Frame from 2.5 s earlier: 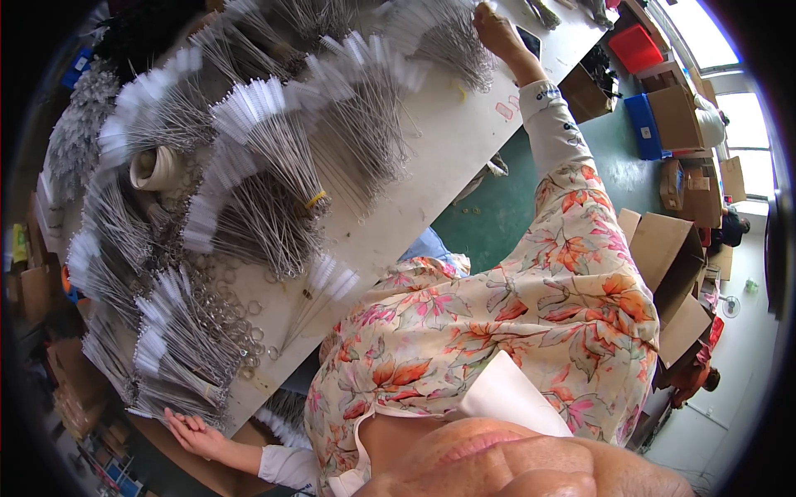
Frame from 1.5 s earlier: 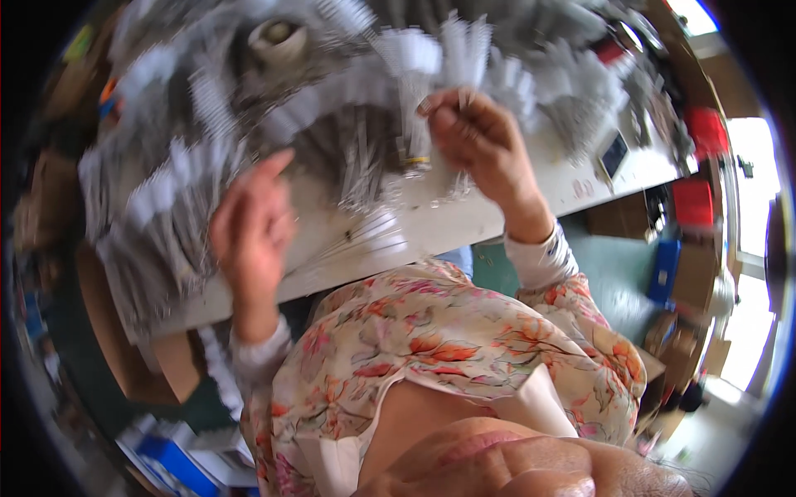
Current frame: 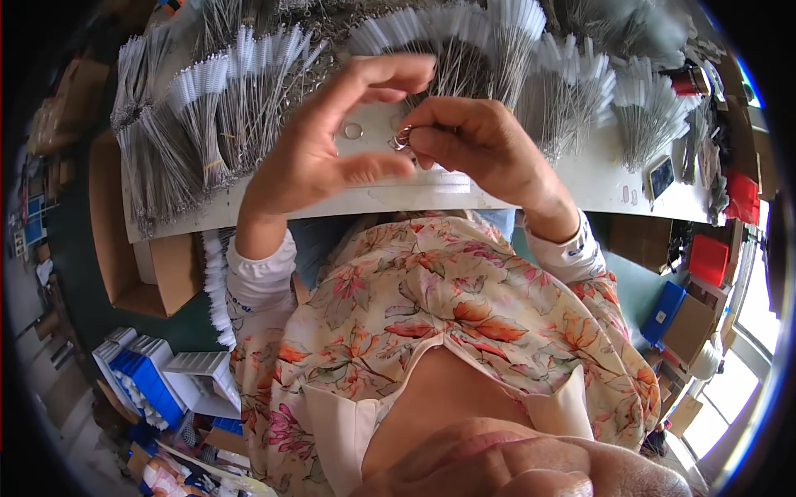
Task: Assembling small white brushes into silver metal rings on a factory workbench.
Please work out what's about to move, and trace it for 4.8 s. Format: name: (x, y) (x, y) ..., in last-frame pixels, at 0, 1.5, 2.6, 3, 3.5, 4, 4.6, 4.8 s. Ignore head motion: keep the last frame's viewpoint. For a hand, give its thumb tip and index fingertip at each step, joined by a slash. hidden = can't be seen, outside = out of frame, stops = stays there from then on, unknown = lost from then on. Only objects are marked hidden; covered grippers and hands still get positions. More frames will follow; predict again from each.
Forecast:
set of white wire brushes on a ring: (420, 181) (400, 183) (366, 149) (358, 143) (310, 164) (202, 293) hidden hidden
bunch of white wire brushes: (429, 149) (416, 186) (372, 143) (360, 131) (324, 152) (199, 299) hidden hidden
silver metal ring: hidden (359, 161) (351, 118) (350, 120) (329, 106) hidden hidden hidden
left hand: (411, 183)/(421, 68) (335, 167)/(348, 146) (338, 112)/(342, 99) (333, 116)/(335, 107) (276, 137)/(301, 125) (170, 264)/(185, 259) (292, 219)/(291, 216) (281, 232)/(287, 222)
right hand: (416, 131)/(406, 137) (381, 167)/(378, 186) (373, 126)/(365, 119) (375, 125)/(365, 118) (335, 159)/(328, 149) (350, 155)/(341, 144) (371, 167)/(369, 160) (372, 140)/(368, 134)

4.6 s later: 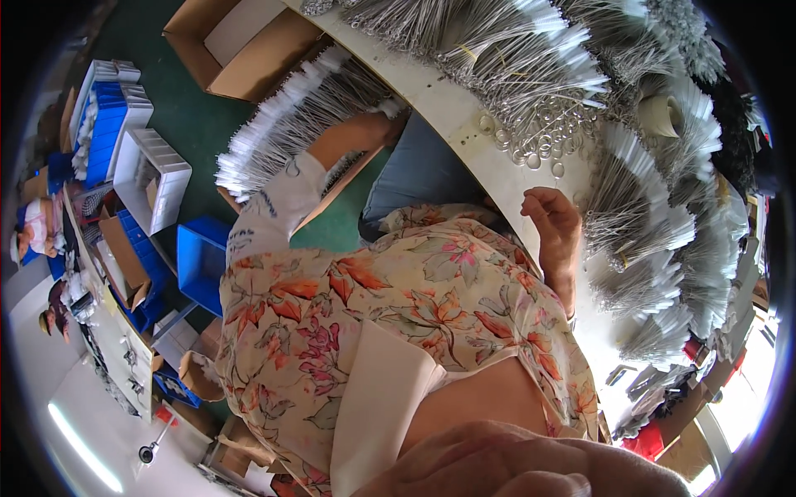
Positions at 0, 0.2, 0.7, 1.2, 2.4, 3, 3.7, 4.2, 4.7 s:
bunch of white wire brushes: hidden hidden hidden hidden hidden hidden (693, 52) (614, 253) (604, 333)
left hand: (388, 138)/(387, 133) (400, 152)/(407, 147) outside outside outside outside (669, 71)/(662, 81) (663, 276)/(669, 274) (540, 261)/(558, 252)
right hand: (527, 202)/(528, 194) (555, 193)/(555, 184) (698, 256)/(699, 249) (709, 145)/(706, 142) (700, 181)/(700, 187) (715, 302)/(713, 304) (764, 299)/(759, 288) (679, 272)/(672, 250) (578, 306)/(575, 298)

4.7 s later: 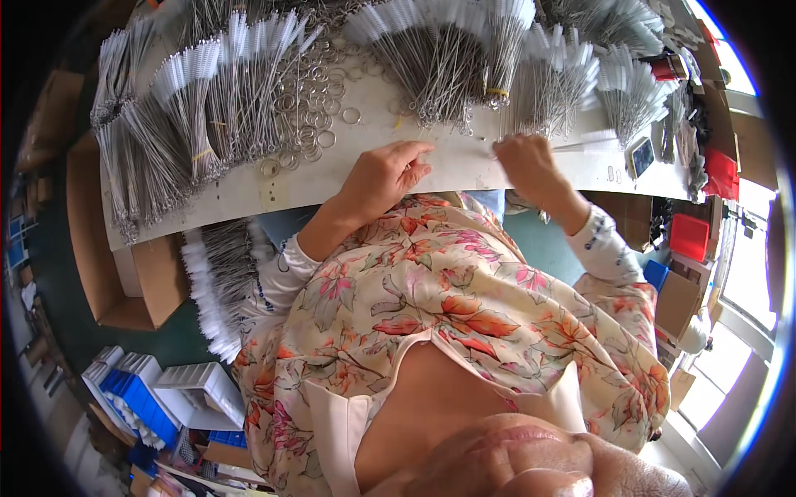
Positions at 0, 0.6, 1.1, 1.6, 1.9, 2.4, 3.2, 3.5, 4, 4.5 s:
bunch of white wire brushes: (557, 147) (533, 165) (454, 142) (466, 125) (460, 125) (417, 107) (388, 131) (382, 126) (381, 131) (377, 137)
silver metal ring: (351, 116) (355, 115) (394, 103) (373, 127) (374, 123) (364, 120) (353, 112) (345, 108) (350, 113) (343, 118)
left hand: (428, 170)/(431, 149) (356, 119)/(345, 115) (362, 101)/(381, 92) (366, 137)/(372, 105) (365, 133)/(375, 102) (358, 127)/(364, 92) (342, 113)/(347, 83) (338, 111)/(342, 82) (343, 117)/(348, 86) (338, 122)/(344, 91)
right hand: (512, 155)/(502, 153) (465, 157)/(467, 158) (396, 143)/(394, 132) (389, 159)/(384, 149) (382, 162)/(379, 152) (408, 98)/(391, 105) (382, 128)/(379, 135) (379, 111)/(365, 106) (372, 124)/(367, 118) (371, 121)/(364, 119)

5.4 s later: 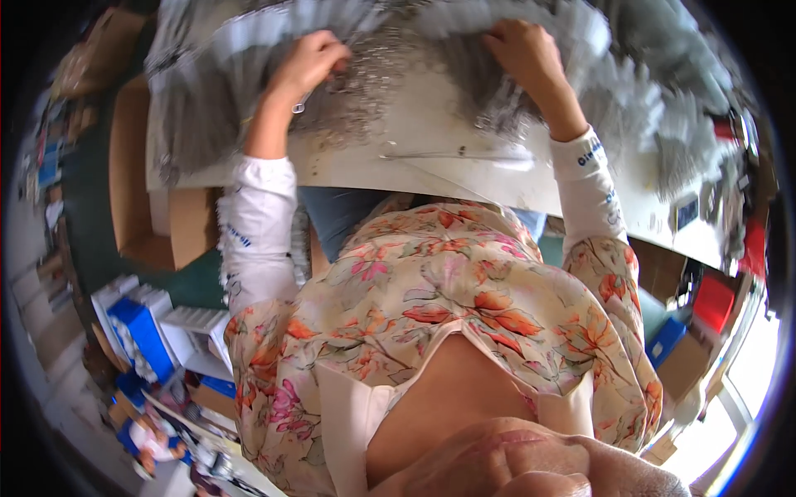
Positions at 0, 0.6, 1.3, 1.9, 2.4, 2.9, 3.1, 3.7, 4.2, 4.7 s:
bunch of white wire brushes: hidden (177, 67) (150, 91) (123, 72) (167, 63) outside (442, 57) (475, 110) (507, 183) (494, 169)
left hand: (347, 49)/(346, 55) (197, 87)/(190, 91) (174, 107)/(175, 106) (140, 82)/(143, 79) (177, 81)/(192, 71) (476, 59)/(487, 27) (469, 25)/(481, 14) (499, 163)/outside (465, 165)/(470, 136) (389, 145)/(385, 149)
right hand: (490, 37)/(497, 33) (654, 32)/(647, 25) (644, 106)/(644, 108) (689, 133)/(691, 132) (697, 129)/(700, 129) (633, 24)/outside (547, 50)/(520, 3) (461, 98)/(444, 101) (494, 168)/(485, 174) (435, 169)/(428, 163)

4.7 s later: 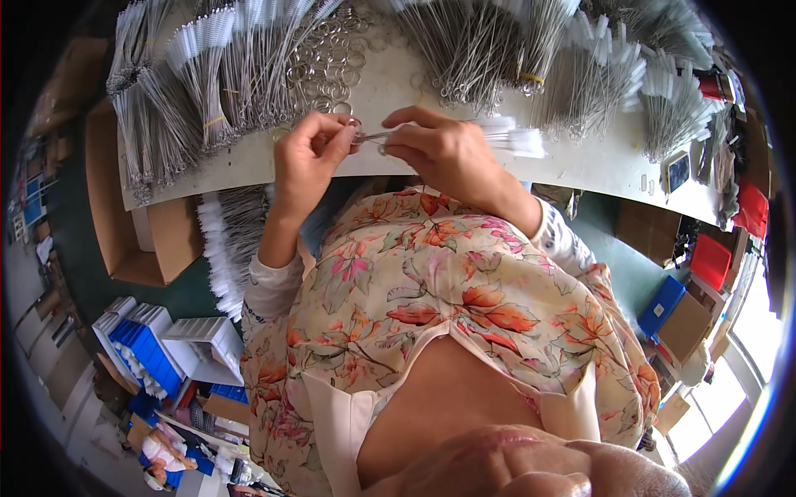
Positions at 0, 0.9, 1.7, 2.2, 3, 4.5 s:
bunch of white wire brushes: (429, 132) (428, 143) (406, 83) (358, 58) (323, 41) (285, 159)
silver metal ring: (353, 129) (367, 94) (374, 10) outside outside hidden
bunch of white wire brushes: (466, 142) (432, 132) (405, 51) outside (421, 24) (283, 161)
left hand: (352, 130)/(348, 135) (350, 99)/(369, 73) (337, 17)/outside outside outside (287, 182)/(284, 180)
right hand: (403, 149)/(394, 143) (401, 112)/(393, 125) (393, 29)/(382, 21) outside outside (367, 148)/(362, 146)

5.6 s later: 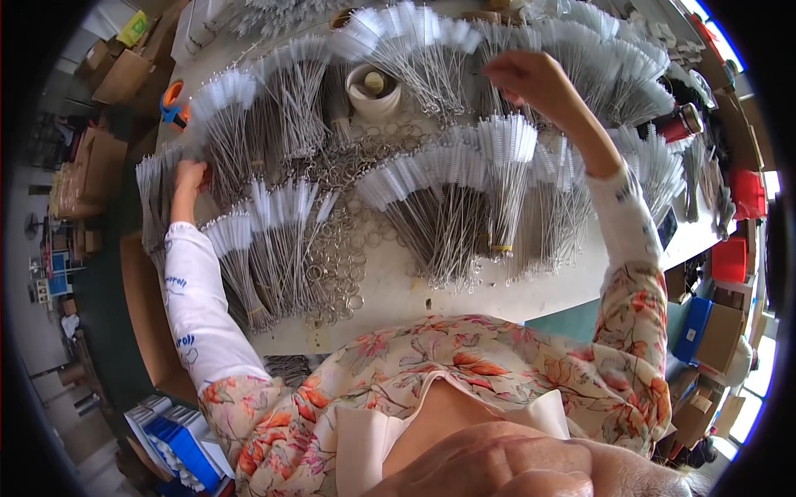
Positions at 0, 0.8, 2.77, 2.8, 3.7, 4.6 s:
bunch of white wire brushes: hidden (207, 111) (424, 281) (432, 293) (470, 361) (420, 322)
silver metal ring: hidden hidden hidden hidden (351, 314) (389, 297)
left hand: (206, 162)/(207, 165) (256, 104)/(257, 110) (468, 246)/(469, 231) (469, 253)/(470, 236) (448, 359)/(445, 353) (368, 310)/(378, 313)
right hand: (493, 75)/(488, 74) (533, 2)/(521, 8) (521, 242)/(499, 227) (524, 241)/(502, 230) (451, 347)/(452, 357) (408, 323)/(409, 311)

